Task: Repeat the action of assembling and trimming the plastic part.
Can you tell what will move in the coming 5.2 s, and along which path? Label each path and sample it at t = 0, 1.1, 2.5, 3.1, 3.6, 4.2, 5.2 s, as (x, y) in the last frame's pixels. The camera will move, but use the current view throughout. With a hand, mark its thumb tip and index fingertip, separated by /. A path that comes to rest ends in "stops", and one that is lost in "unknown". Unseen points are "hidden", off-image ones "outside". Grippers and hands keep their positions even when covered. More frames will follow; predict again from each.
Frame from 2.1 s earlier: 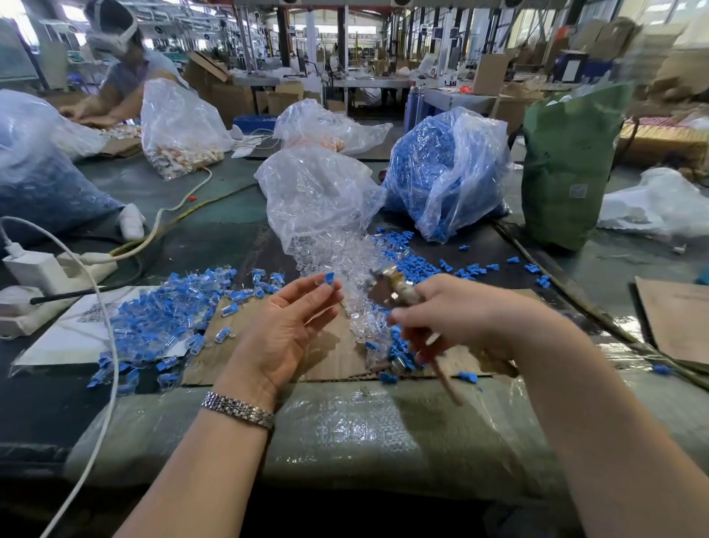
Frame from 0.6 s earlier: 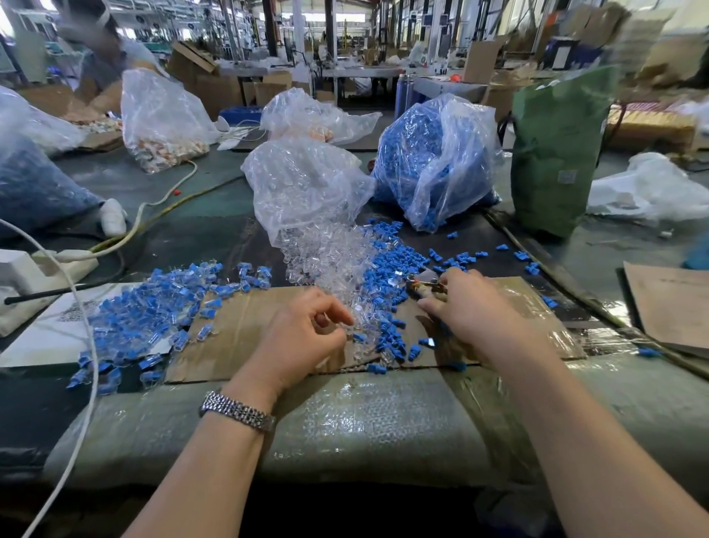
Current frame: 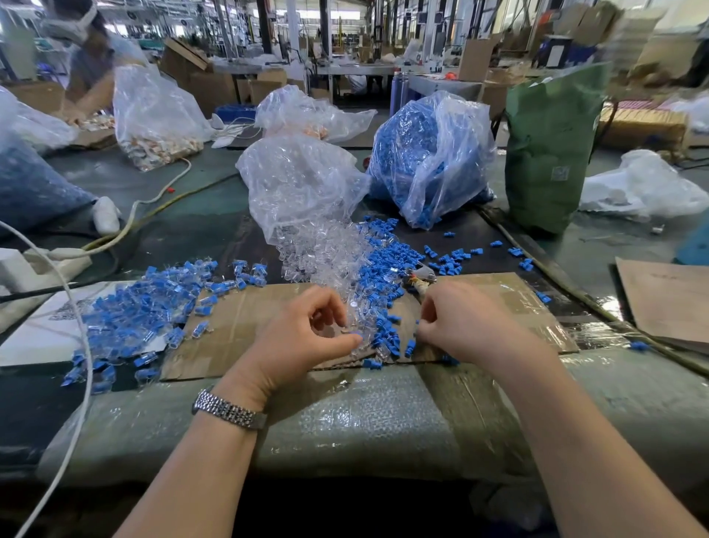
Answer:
red-handled cutting pliers: (423, 282) (423, 282) (353, 306) (348, 307) (424, 277) (448, 300) (448, 300)
small blue plastic piece: hidden (340, 297) (318, 275) (322, 283) hidden hidden hidden
left hand: (362, 341)/(344, 328) (332, 311)/(334, 297) (314, 287)/(316, 268) (322, 291)/(321, 276) (328, 304)/(330, 298) (345, 308)/(334, 308) (334, 303)/(343, 290)
right hand: (419, 320)/(429, 325) (347, 294)/(339, 292) (340, 316)/(349, 330) (323, 307)/(344, 342) (409, 283)/(440, 285) (385, 317)/(392, 313) (355, 291)/(351, 286)

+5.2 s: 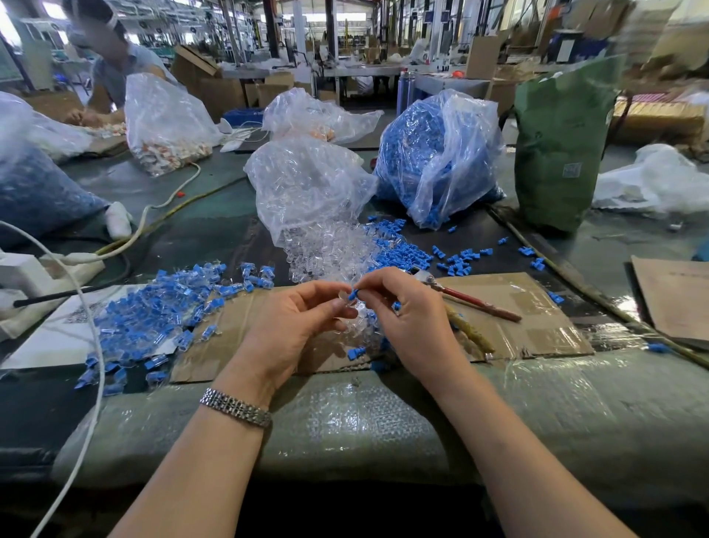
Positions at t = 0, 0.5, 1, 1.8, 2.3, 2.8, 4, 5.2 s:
red-handled cutting pliers: (454, 302) (454, 302) (428, 291) (359, 303) (357, 305) (431, 275) hidden (475, 304)
small blue plastic piece: (353, 294) (350, 298) (346, 292) (324, 274) (329, 282) hidden hidden hidden
left hand: (342, 305)/(350, 292) (343, 310)/(347, 293) (338, 299)/(347, 281) (320, 288)/(322, 266) (329, 291)/(329, 274) (263, 290)/(266, 264) (334, 298)/(345, 291) (342, 307)/(355, 297)
right hand: (362, 294)/(358, 288) (369, 288)/(368, 276) (426, 298)/(444, 297) (349, 316)/(359, 332) (334, 309)/(356, 343) (414, 286)/(451, 297) (377, 289)/(376, 290) (359, 296)/(354, 295)

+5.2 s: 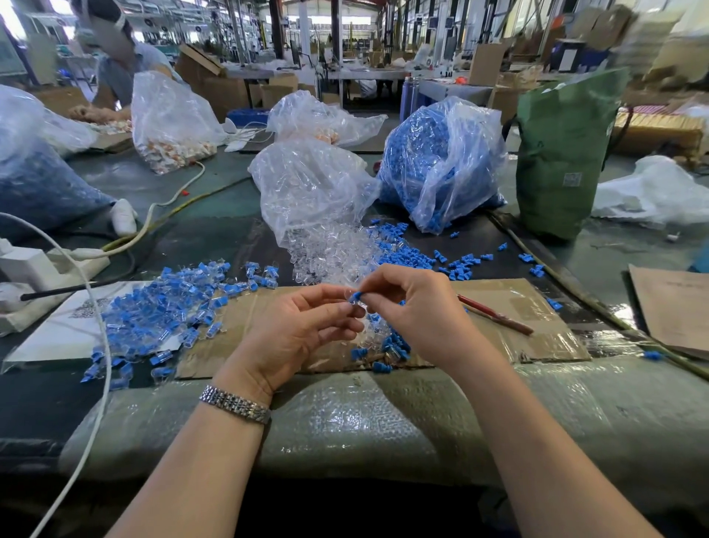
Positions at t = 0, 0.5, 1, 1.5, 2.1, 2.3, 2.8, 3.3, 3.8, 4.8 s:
red-handled cutting pliers: (476, 308) (434, 291) (424, 284) (364, 304) (365, 304) (412, 284) (415, 291) (449, 313) stops
small blue plastic piece: (356, 297) (352, 292) (332, 274) (336, 279) (333, 282) (283, 288) hidden hidden hidden hidden
small clear plastic piece: (351, 302) (346, 297) (327, 278) hidden hidden hidden hidden hidden hidden hidden
left hand: (347, 308)/(359, 298) (342, 303)/(351, 296) (329, 288)/(335, 277) (335, 289)/(339, 275) (334, 291)/(335, 282) (282, 294)/(280, 287) (360, 319)/(364, 303) (360, 319)/(356, 315) (339, 307)/(343, 296) (339, 306)/(350, 298)
right hand: (363, 297)/(358, 296) (424, 303)/(454, 282) (413, 295)/(423, 310) (361, 321)/(370, 337) (349, 311)/(374, 340) (403, 299)/(426, 308) (400, 302)/(423, 280) (345, 349)/(346, 340) (368, 296)/(366, 293) (363, 298)/(362, 296)

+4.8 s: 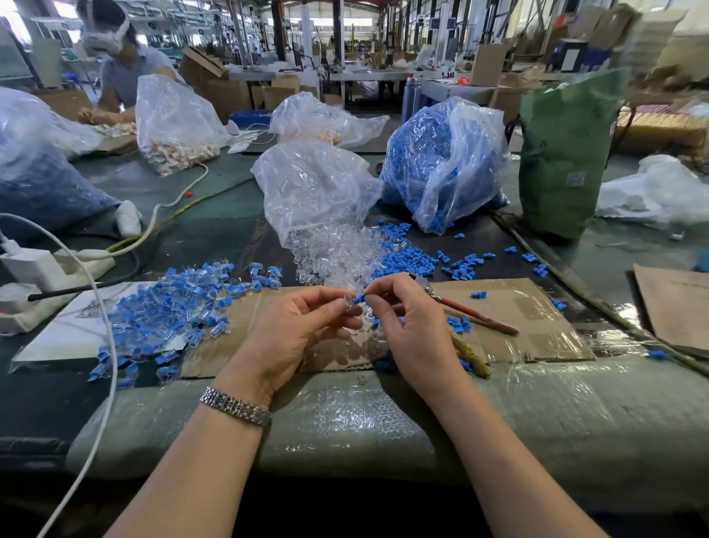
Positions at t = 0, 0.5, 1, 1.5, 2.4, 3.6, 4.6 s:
red-handled cutting pliers: (454, 314) (454, 314) (421, 301) (363, 303) (378, 299) (423, 293) (423, 293)
small blue plastic piece: (360, 298) (354, 310) (336, 288) (319, 272) (281, 274) hidden hidden
small clear plastic piece: (351, 302) (349, 312) (328, 289) (311, 274) hidden hidden hidden
left hand: (343, 306)/(353, 298) (347, 321)/(355, 307) (331, 301)/(337, 288) (317, 285)/(322, 270) (282, 285)/(282, 274) (330, 308)/(335, 293) (341, 316)/(343, 300)
right hand: (367, 298)/(365, 296) (360, 308)/(356, 304) (424, 314)/(441, 310) (354, 317)/(364, 330) (354, 290)/(377, 322) (414, 341)/(420, 336) (353, 296)/(340, 295)

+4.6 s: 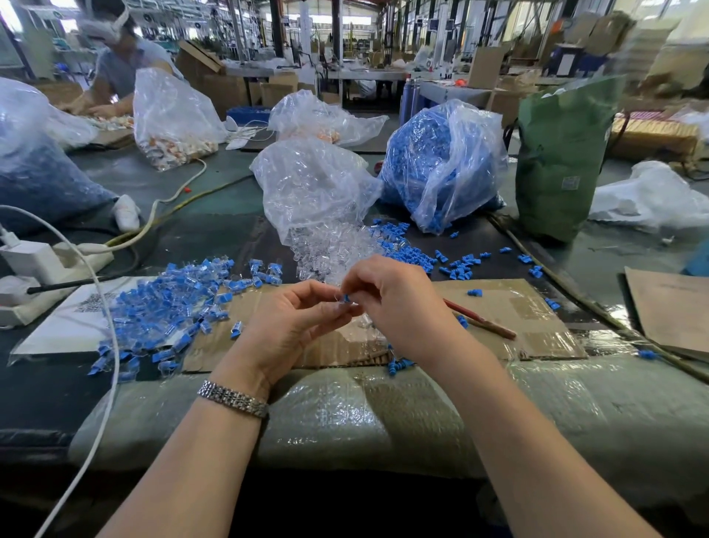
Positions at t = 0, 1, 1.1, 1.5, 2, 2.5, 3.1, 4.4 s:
red-handled cutting pliers: (465, 314) (381, 307) (371, 307) (366, 310) (384, 296) (429, 297) stops
small blue plastic piece: (345, 298) (327, 274) (329, 277) (334, 286) (286, 277) hidden hidden hidden
left hand: (343, 312)/(345, 297) (323, 289)/(326, 274) (326, 292)/(330, 274) (332, 295)/(336, 278) (286, 286)/(285, 275) (351, 314)/(350, 309) (386, 343)/(383, 335) (358, 320)/(365, 310)
right hand: (355, 294)/(342, 292) (368, 316)/(382, 336) (358, 317)/(369, 334) (340, 311)/(363, 343) (362, 301)/(386, 328) (410, 311)/(443, 295) (424, 337)/(418, 341) (369, 306)/(369, 310)

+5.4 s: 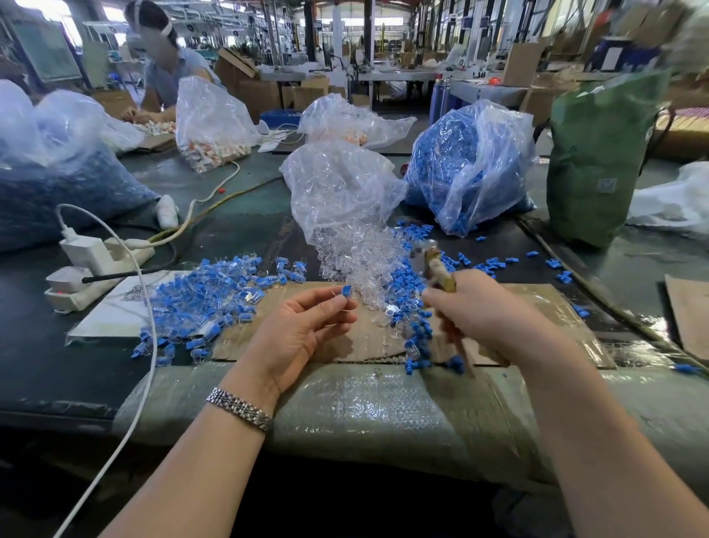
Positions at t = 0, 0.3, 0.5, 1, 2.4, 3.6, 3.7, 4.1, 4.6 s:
red-handled cutting pliers: (440, 286) (377, 312) (374, 314) (373, 315) (393, 277) (436, 298) stops
left hand: (340, 303)/(349, 295) (333, 297)/(339, 284) (339, 301)/(345, 289) (339, 304)/(342, 293) (323, 289)/(323, 286) (326, 288)/(341, 285) (326, 289)/(341, 285) (339, 305)/(349, 293) (337, 299)/(345, 291)
right hand: (424, 295)/(435, 316) (369, 332)/(377, 345) (364, 330)/(372, 344) (353, 323)/(369, 354) (380, 293)/(401, 263) (352, 283)/(348, 276) (350, 287)/(345, 283) (349, 292)/(345, 289) (365, 270)/(376, 256)

